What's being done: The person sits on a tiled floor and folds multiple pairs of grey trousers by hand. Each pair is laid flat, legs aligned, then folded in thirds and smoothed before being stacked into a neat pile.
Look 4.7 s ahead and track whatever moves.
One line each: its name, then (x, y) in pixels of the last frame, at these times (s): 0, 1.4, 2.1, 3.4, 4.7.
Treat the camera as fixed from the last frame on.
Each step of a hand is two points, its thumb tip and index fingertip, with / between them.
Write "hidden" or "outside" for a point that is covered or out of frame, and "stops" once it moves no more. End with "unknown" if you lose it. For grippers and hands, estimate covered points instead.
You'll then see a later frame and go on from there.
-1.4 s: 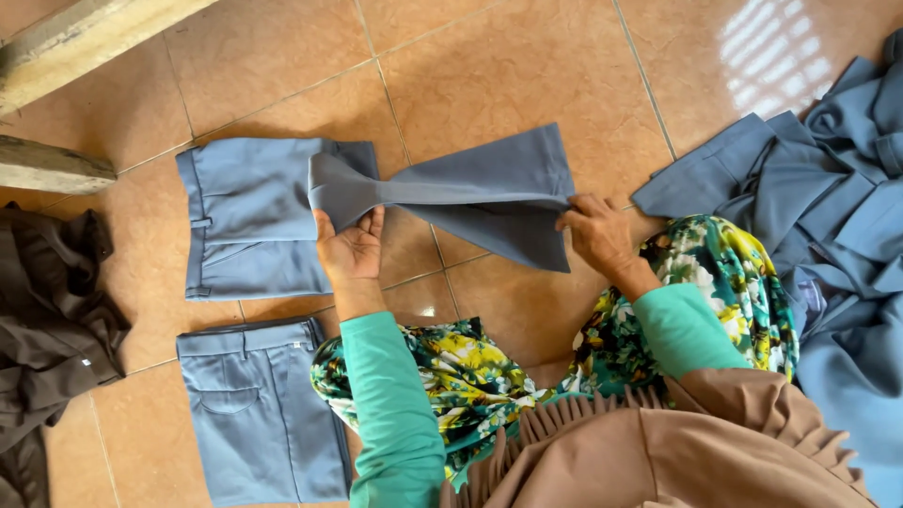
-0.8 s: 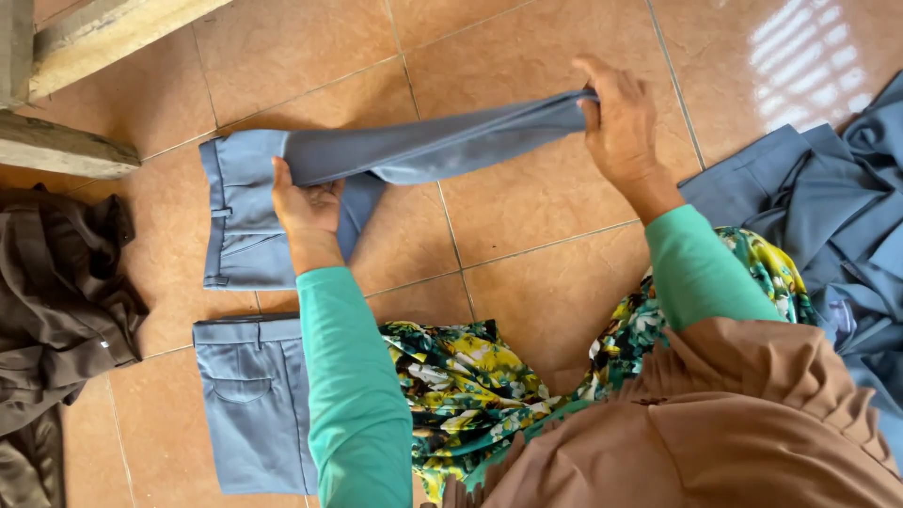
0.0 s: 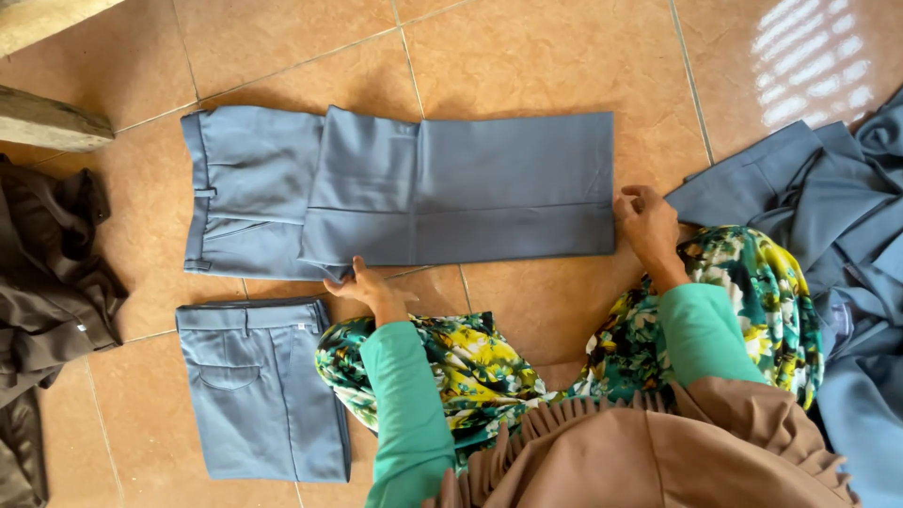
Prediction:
grey-blue trousers: (399, 190) (491, 195) (426, 197) (408, 200) (527, 220)
left hand: (375, 255)/(332, 284) (612, 228)/(612, 204) (434, 238)/(431, 240) (458, 162)/(448, 134) (519, 226)/(541, 221)
right hand: (619, 198)/(628, 193) (717, 145)/(727, 70) (574, 202)/(579, 182) (568, 149)/(587, 115) (532, 228)/(554, 168)

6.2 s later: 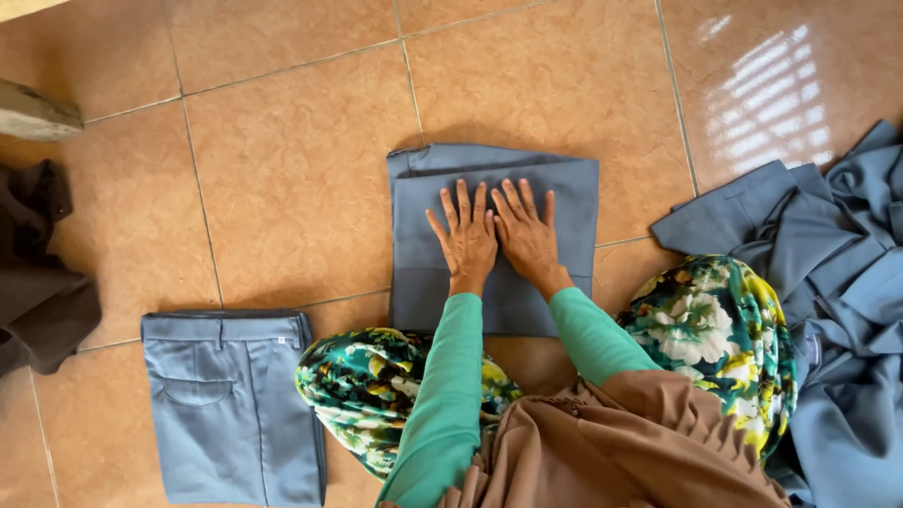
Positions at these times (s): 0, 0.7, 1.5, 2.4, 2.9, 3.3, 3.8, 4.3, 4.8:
grey-blue trousers: (494, 240) (502, 240) (498, 266) (501, 232) (485, 268) (215, 387) (217, 407) (200, 417) (224, 414)
left hand: (489, 212)/(481, 184) (425, 271)/(395, 250) (439, 309)/(428, 300) (499, 304)/(498, 304) (455, 330)/(435, 306) (195, 453)/(191, 446) (262, 485)/(246, 495) (248, 474)/(196, 505) (262, 366)/(216, 373)
right hand: (494, 218)/(494, 189) (555, 165)/(570, 129) (544, 335)/(524, 280) (537, 296)/(539, 276) (578, 211)/(587, 206) (286, 258)/(288, 220) (280, 343)/(277, 307) (290, 333)/(276, 302) (286, 354)/(261, 321)

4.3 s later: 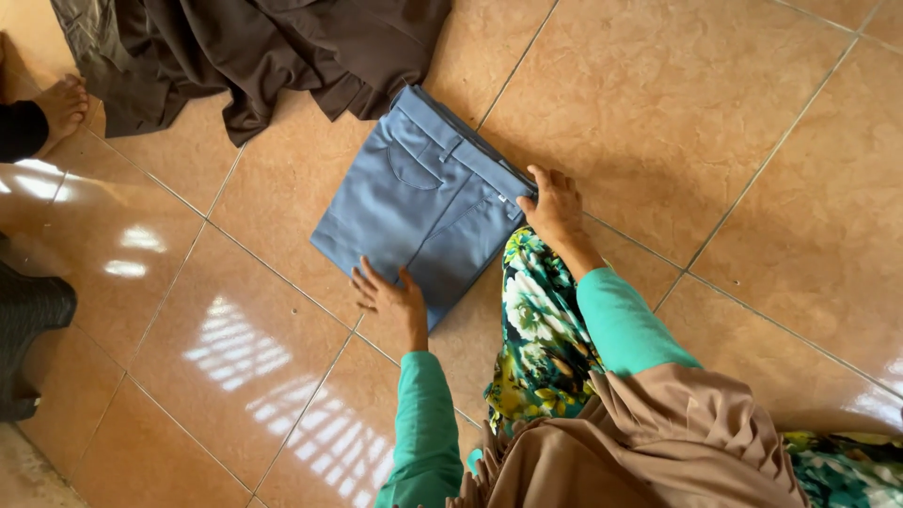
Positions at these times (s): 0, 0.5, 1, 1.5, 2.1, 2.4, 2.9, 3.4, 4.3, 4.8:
grey-blue trousers: (420, 202) (588, 256) stops
left hand: (405, 271)/(361, 259) (506, 206)/(470, 181) (658, 212)/(645, 165) outside outside outside outside outside outside outside
right hand: (521, 199)/(532, 166) (520, 213)/(527, 171) (666, 224)/(705, 189) outside outside outside outside outside outside outside

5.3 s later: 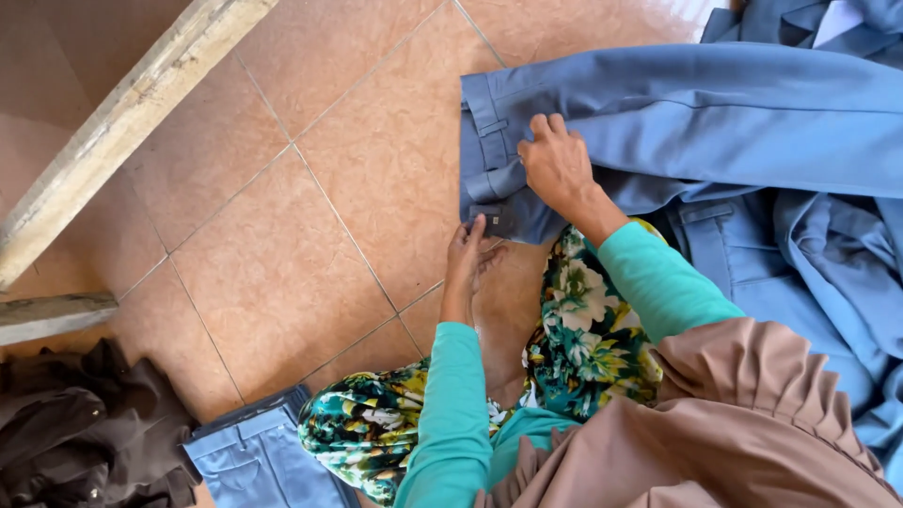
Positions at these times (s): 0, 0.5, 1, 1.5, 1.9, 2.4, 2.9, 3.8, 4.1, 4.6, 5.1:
grey-blue trousers: (663, 127) (629, 154) (589, 163) (467, 207) (390, 241) (383, 237) (351, 273) (350, 270) (345, 267) (288, 282) (336, 270)
left hand: (482, 214)/(479, 218) (436, 216)/(462, 218) (405, 216)/(411, 224) (311, 314)/(316, 315) (279, 346)/(306, 360) (352, 298)/(373, 301) (288, 346)/(327, 350) (326, 324)/(369, 303) (335, 301)/(348, 298) (195, 319)/(225, 329) (271, 354)/(292, 364)
right hand: (528, 159)/(529, 152) (489, 238)/(487, 234) (507, 239)/(517, 241) (421, 289)/(413, 281) (406, 295)/(412, 293) (435, 271)/(442, 275) (452, 254)/(449, 263) (485, 219)/(482, 219) (440, 293)/(439, 260) (468, 166)/(464, 162) (511, 233)/(499, 239)

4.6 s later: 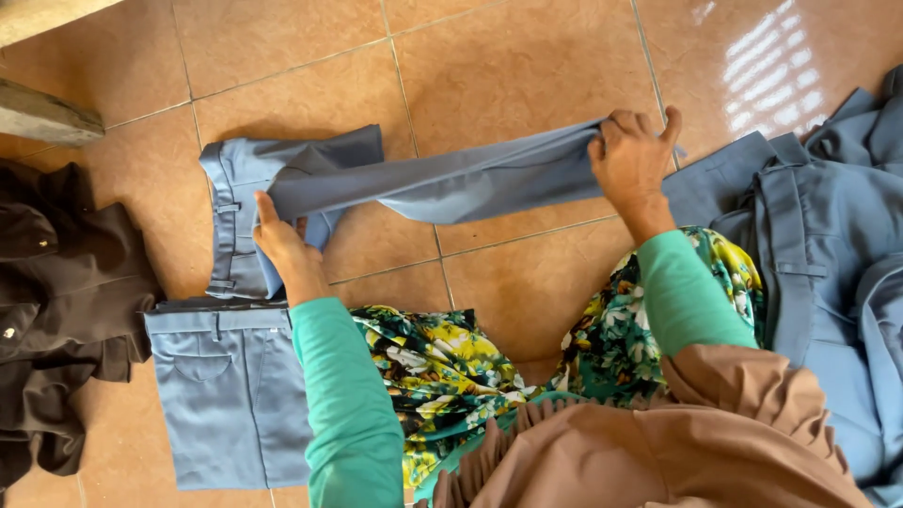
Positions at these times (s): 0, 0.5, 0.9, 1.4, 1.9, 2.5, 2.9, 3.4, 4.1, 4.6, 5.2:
grey-blue trousers: (395, 181) (418, 191) (422, 198) (424, 197) (430, 181) (411, 198) (412, 202) (504, 192) (459, 194) (451, 197) (448, 201)
left hand: (253, 183)/(265, 208) (289, 254)/(299, 273) (377, 237)/(357, 226) (500, 232)/(532, 245) (323, 210)/(330, 198) (378, 244)/(368, 258) (389, 253)/(358, 245) (551, 220)/(545, 201) (431, 205)/(448, 209) (452, 213)/(429, 184) (436, 190)/(426, 168)
right hand: (602, 138)/(602, 132) (602, 221)/(587, 223) (606, 206)/(635, 183) (605, 176)/(621, 158) (582, 139)/(590, 83) (593, 209)/(609, 189) (570, 209)/(601, 200) (757, 108)/(757, 85) (527, 182)/(528, 155) (585, 196)/(589, 185) (613, 158)/(634, 138)

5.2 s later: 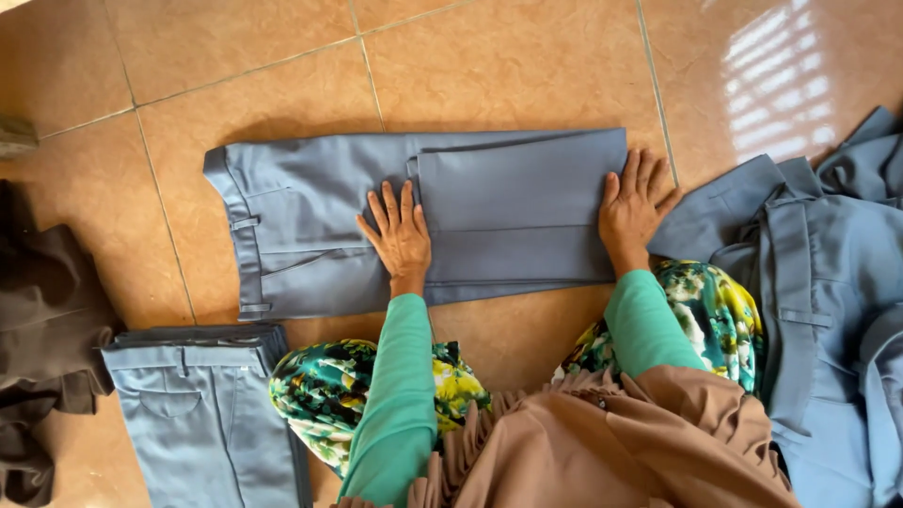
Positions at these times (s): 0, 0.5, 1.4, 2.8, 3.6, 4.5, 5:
grey-blue trousers: (430, 219) (432, 214) (469, 235) (470, 241) (490, 232) (472, 230) (480, 210)
left hand: (418, 207)/(406, 182) (458, 275)/(435, 250) (376, 271)/(379, 276) (412, 228)/(391, 201) (431, 276)/(400, 275) (500, 265)/(495, 240) (478, 291)/(460, 283)
right hand: (611, 173)/(634, 150) (604, 228)/(615, 209) (478, 252)/(489, 221) (524, 180)/(534, 146) (505, 341)/(514, 274) (514, 296)/(532, 275) (509, 298)/(516, 277)

